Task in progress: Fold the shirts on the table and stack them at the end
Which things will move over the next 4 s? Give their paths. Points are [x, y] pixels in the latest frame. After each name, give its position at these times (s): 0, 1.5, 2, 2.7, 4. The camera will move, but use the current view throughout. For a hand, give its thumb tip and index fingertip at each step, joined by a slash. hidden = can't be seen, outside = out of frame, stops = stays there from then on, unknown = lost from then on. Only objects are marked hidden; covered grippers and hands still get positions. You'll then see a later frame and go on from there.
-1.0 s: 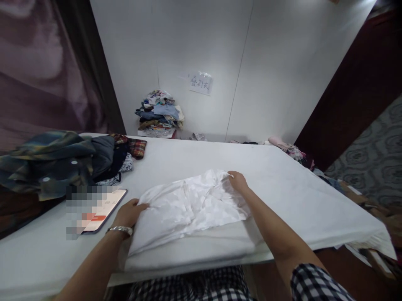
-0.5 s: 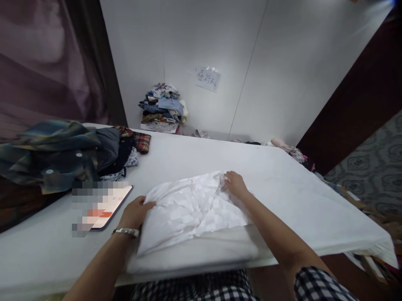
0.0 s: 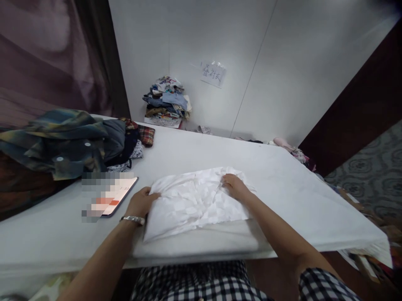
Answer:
white shirt: [196, 201] [227, 196] [225, 195] [222, 192] [220, 194]
left hand: [159, 194]/[156, 196] [213, 172]/[206, 168] [206, 182]/[199, 176] [196, 171]/[189, 169] [221, 173]/[217, 173]
right hand: [226, 183]/[221, 183] [235, 193]/[227, 185] [241, 197]/[240, 182] [219, 199]/[217, 179] [231, 204]/[230, 205]

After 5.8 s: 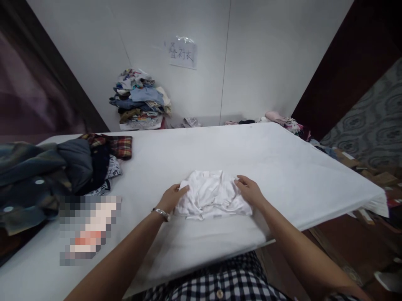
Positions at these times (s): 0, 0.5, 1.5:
left hand: [188, 186]/[187, 188] [192, 192]/[189, 187] [207, 223]/[213, 210]
right hand: [234, 182]/[235, 177] [234, 179]/[232, 177] [238, 210]/[233, 208]

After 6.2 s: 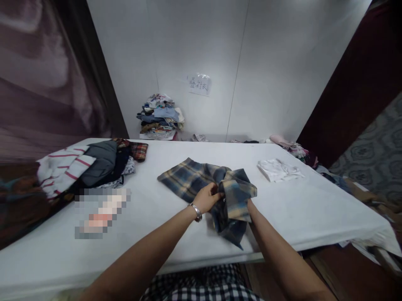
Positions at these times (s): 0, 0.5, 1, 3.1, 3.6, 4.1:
blue and yellow plaid shirt: [212, 191] [207, 194] [215, 191] [224, 188] [221, 192] [210, 189]
left hand: [223, 194]/[220, 191] [190, 185]/[187, 189] [195, 176]/[197, 178] [218, 129]/[221, 117] [186, 193]/[183, 182] [160, 156]/[158, 158]

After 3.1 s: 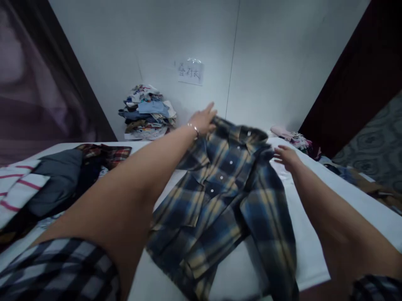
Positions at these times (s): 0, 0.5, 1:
blue and yellow plaid shirt: [223, 201] [219, 206] [205, 205]
left hand: [212, 127]/[216, 111] [175, 213]/[172, 197] [134, 170]/[134, 170]
right hand: [273, 148]/[274, 144] [267, 205]/[271, 194] [273, 209]/[269, 203]

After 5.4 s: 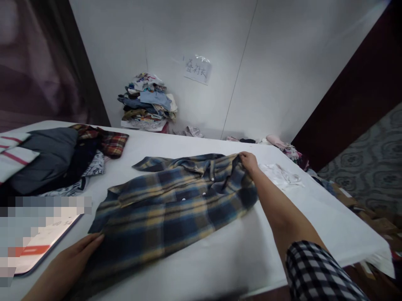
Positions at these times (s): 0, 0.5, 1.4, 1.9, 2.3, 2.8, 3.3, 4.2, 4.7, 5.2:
blue and yellow plaid shirt: [182, 205] [185, 202] [188, 200] [182, 203] [186, 201] [184, 203] [188, 208] [187, 212] [180, 208] [184, 203]
right hand: [238, 159]/[236, 159] [239, 149]/[235, 150] [242, 200]/[236, 195] [254, 189]/[249, 190] [249, 195]/[251, 196] [253, 190]/[259, 186] [271, 206]/[272, 204] [169, 166]/[170, 163] [213, 127]/[211, 127] [236, 115]/[234, 114]

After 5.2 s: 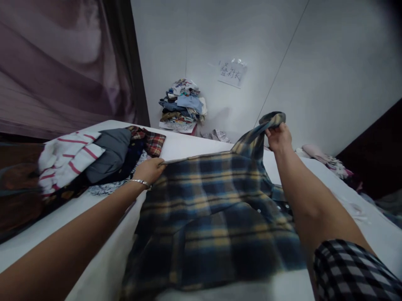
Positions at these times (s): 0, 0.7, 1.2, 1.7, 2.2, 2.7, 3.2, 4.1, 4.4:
blue and yellow plaid shirt: [217, 216] [220, 234] [222, 231] [213, 224] [217, 226] [221, 228] [225, 231] [218, 231] [218, 235]
left hand: [165, 165]/[164, 168] [159, 229]/[171, 222] [170, 205]/[169, 196] [170, 192]/[166, 198] [173, 189]/[166, 193] [183, 225]/[182, 217] [159, 234]/[167, 232] [156, 237]/[167, 227] [169, 239]/[172, 220]
right hand: [281, 123]/[279, 122] [345, 217]/[338, 209] [297, 192]/[292, 191] [280, 181]/[278, 182] [288, 185]/[288, 186] [279, 219]/[273, 203] [307, 254]/[294, 238] [348, 244]/[337, 238] [258, 228]/[241, 226]

